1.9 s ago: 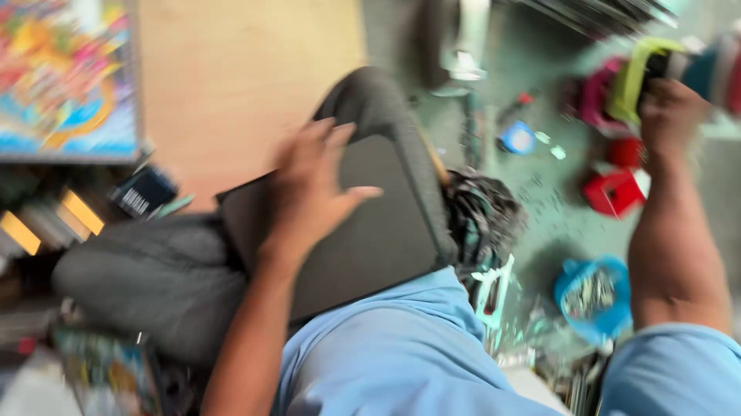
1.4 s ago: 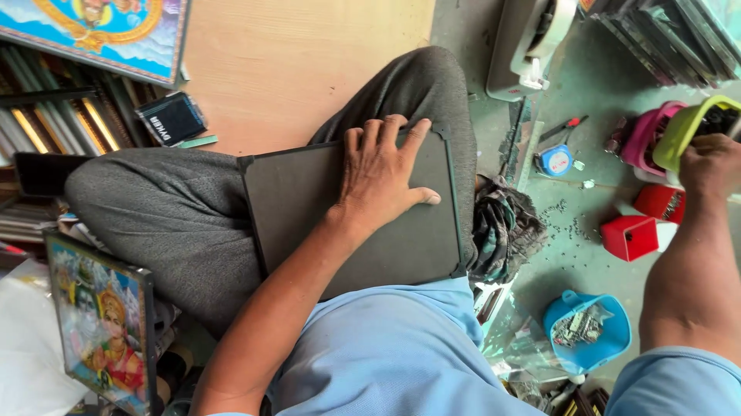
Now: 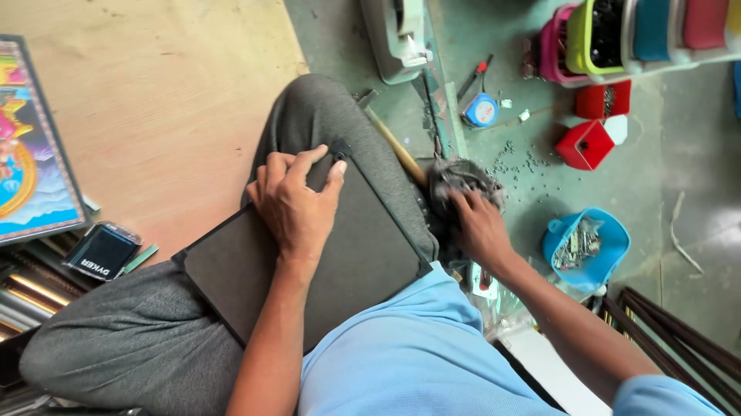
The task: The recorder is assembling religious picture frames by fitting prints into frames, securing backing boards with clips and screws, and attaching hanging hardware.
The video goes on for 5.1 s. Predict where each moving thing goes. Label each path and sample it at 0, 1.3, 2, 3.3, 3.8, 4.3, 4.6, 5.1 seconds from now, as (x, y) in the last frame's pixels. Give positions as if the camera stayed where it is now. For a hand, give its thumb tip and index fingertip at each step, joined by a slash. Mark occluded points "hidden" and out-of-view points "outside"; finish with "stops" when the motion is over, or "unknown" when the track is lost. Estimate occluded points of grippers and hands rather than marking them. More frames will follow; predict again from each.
black picture frame with backing board: (308, 254) (275, 259) (271, 265) (266, 266) (269, 263) (272, 253) (275, 255) (280, 256)
dark crumpled rag: (461, 191) (494, 299) stops
cordless drill: hidden (438, 206) (438, 206) (438, 206) (438, 206) (436, 213) (435, 204) (493, 138)
small black rubber foot: (338, 155) (311, 159) (311, 161) hidden hidden (313, 153) (312, 153) (321, 156)
left hand: (344, 170)/(324, 153) (321, 173)/(293, 141) (316, 169)/(295, 151) (312, 171)/(291, 154) (311, 171)/(294, 152) (317, 163)/(299, 142) (317, 161)/(302, 141) (326, 164)/(318, 146)
right hand: (452, 225)/(453, 192) (546, 153)/(546, 150) (557, 152)/(561, 146) (308, 161)/(317, 158) (312, 159)/(328, 153) (455, 213)/(429, 189) (441, 215)/(420, 187) (499, 172)/(497, 155)

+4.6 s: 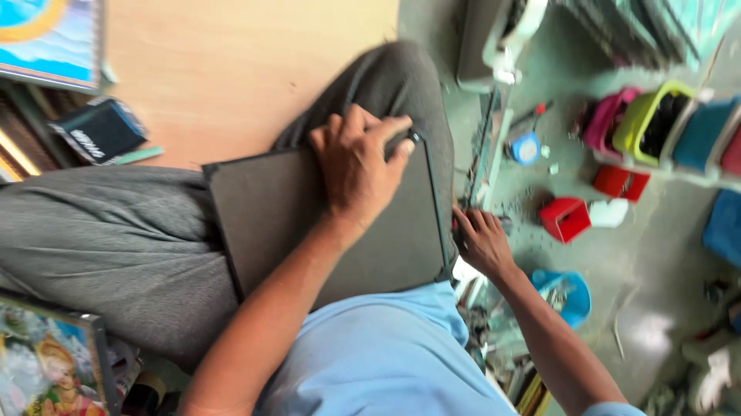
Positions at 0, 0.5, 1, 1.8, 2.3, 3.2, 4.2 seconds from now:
black picture frame with backing board: (330, 222) (328, 223) (329, 217) (337, 217) (340, 218) (344, 220) (439, 183)
cordless drill: (465, 226) (580, 190) (557, 143) (541, 135) (545, 129) (545, 122) (497, 267)
small black rubber foot: (413, 138) (415, 144) (408, 143) (411, 145) (413, 144) (416, 144) (293, 124)
left hand: (409, 146)/(408, 121) (413, 152)/(418, 133) (415, 147)/(419, 136) (414, 140)/(424, 139) (415, 138)/(426, 141) (427, 146)/(429, 134) (393, 128)/(403, 108)
right hand: (460, 238)/(454, 205) (560, 222)/(559, 205) (546, 183)/(528, 174) (547, 178)/(534, 134) (545, 180)/(550, 131) (538, 166)/(535, 128) (522, 215)/(508, 202)

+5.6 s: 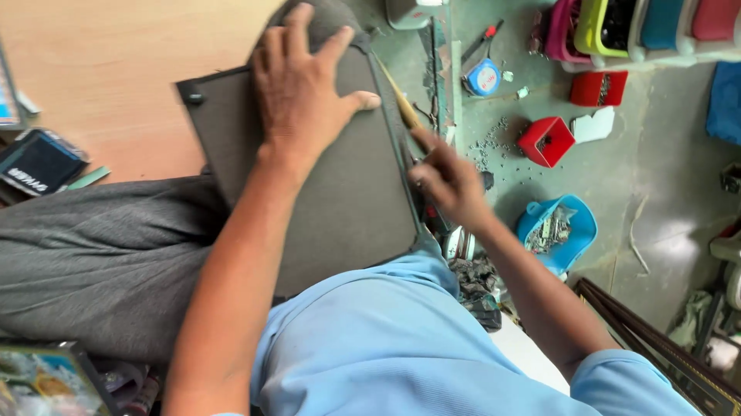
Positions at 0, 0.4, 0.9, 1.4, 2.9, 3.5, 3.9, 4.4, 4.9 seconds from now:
small black rubber foot: hidden hidden hidden hidden (354, 54) (350, 56) (345, 58) (338, 55) (338, 53)
left hand: (377, 107)/(348, 32) (376, 105)/(351, 34) (363, 102)/(326, 33) (369, 102)/(332, 33) (356, 76)/(344, 37) (350, 69)/(337, 35) (346, 70)/(327, 46) stops
right hand: (414, 173)/(419, 131) (609, 79)/(604, 74) (604, 31)/(601, 26) unknown

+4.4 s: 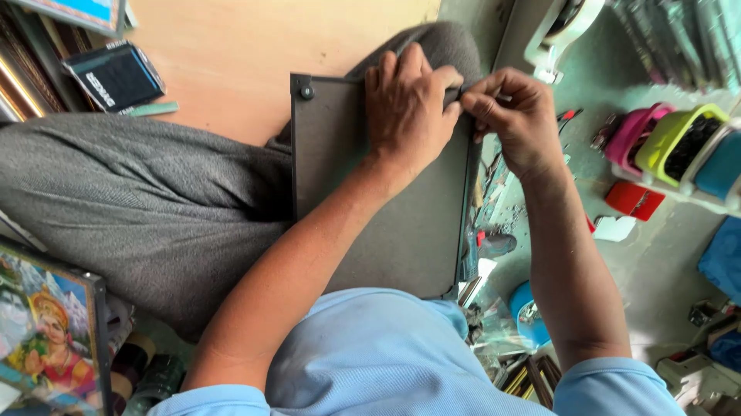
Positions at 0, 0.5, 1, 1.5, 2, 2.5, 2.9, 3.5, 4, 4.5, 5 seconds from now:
cordless drill: (482, 247) (482, 247) (482, 247) (479, 250) (505, 237) (620, 139) (590, 101) (591, 86) (567, 87) (554, 81) (556, 79)
small black rubber foot: (459, 97) (460, 95) (466, 99) (473, 99) (473, 101) (463, 101) stops
left hand: (457, 107)/(452, 84) (457, 108)/(457, 83) (463, 109)/(468, 86) (466, 107)/(473, 92) (466, 110)/(472, 93) (461, 108)/(468, 93) (460, 104)/(469, 94) (462, 103)/(471, 93) (460, 101)/(463, 92) stops
right hand: (468, 96)/(473, 99) (471, 95)/(480, 96) (499, 203)/(509, 195) (485, 259)/(490, 222) (493, 265)/(506, 230) (588, 175)/(599, 138) (578, 150)/(582, 107) (584, 146)/(592, 96) (584, 150)/(588, 108) (577, 142)/(580, 100) (580, 140)/(589, 95)

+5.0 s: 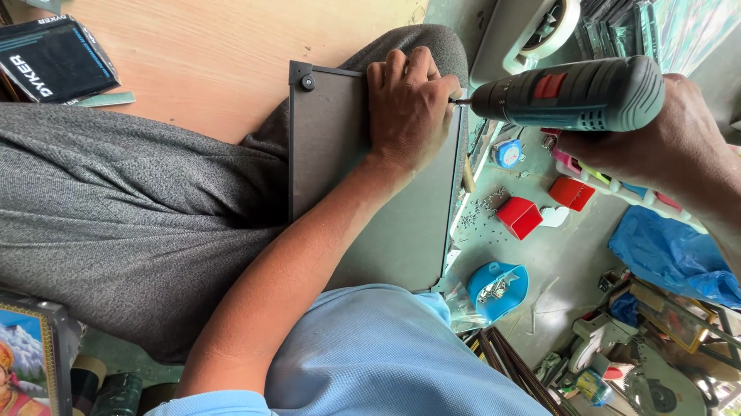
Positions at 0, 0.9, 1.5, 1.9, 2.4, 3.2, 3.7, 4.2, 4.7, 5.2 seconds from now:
black picture frame with backing board: (373, 183) (361, 146) (396, 162) (402, 192) (430, 198) (430, 198) (438, 202) (438, 202) (441, 201) (431, 206)
cordless drill: (567, 97) (452, 248) stops
blue and white tape measure: (507, 154) (507, 154) (507, 154) (514, 156) (494, 241) (535, 144) stops
small black rubber foot: (452, 101) hidden hidden hidden (318, 299) stops
thin metal nail: hidden hidden hidden hidden (542, 180) (542, 180) (542, 180) (542, 180) (542, 180) (514, 155)
left hand: (447, 100)/(453, 93) (440, 41)/outside (366, 263)/(354, 259) (351, 291)/(309, 296) (466, 245)/(456, 221) (355, 87)/(339, 89) (404, 106)/(407, 56) (429, 110)/(424, 79) stops
right hand: (562, 148)/(570, 106) (461, 261)/(470, 242) (485, 192)/(502, 167) (506, 158)/(521, 138) (487, 275)/(510, 217) (547, 119)/(533, 123) (559, 122)/(540, 125) (558, 146)/(549, 151) (493, 183)/(497, 175) (482, 165)/(485, 164)

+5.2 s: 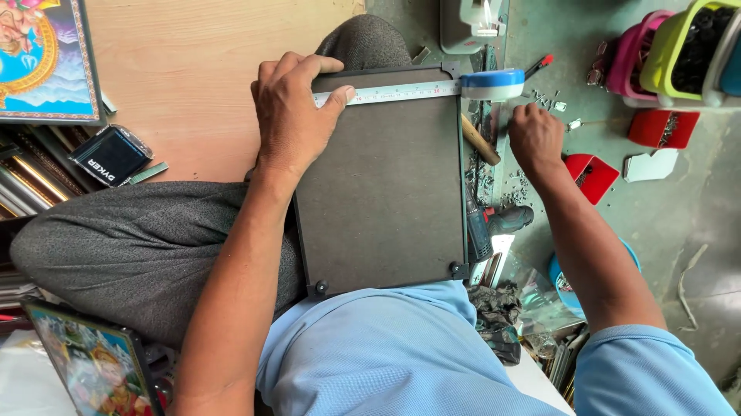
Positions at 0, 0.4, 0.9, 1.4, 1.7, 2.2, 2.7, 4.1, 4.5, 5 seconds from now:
blue and white tape measure: (492, 84) (497, 84) (507, 87) (521, 81) (517, 76) (511, 69) hidden (516, 152) stops
thin metal nail: (477, 105) (428, 92) (364, 75) (371, 75) (369, 75) (373, 77) hidden hidden hidden hidden
left hand: (351, 92)/(338, 69) (350, 93)/(336, 70) (345, 95)/(330, 73) (349, 95)/(333, 75) (350, 96)/(334, 74) (350, 93)/(334, 73) (350, 92)/(333, 77) (248, 143)/(235, 131) (240, 145)/(227, 133) (242, 144)/(231, 132)
right hand: (520, 123)/(524, 121) (592, 52)/(602, 41) (370, 72)/(380, 70) (379, 77)/(382, 73) (380, 81)/(381, 77) (380, 83)/(380, 78) (434, 38)/(440, 36) (569, 105)/(568, 97) (607, 103)/(598, 87) (575, 86)/(575, 83)

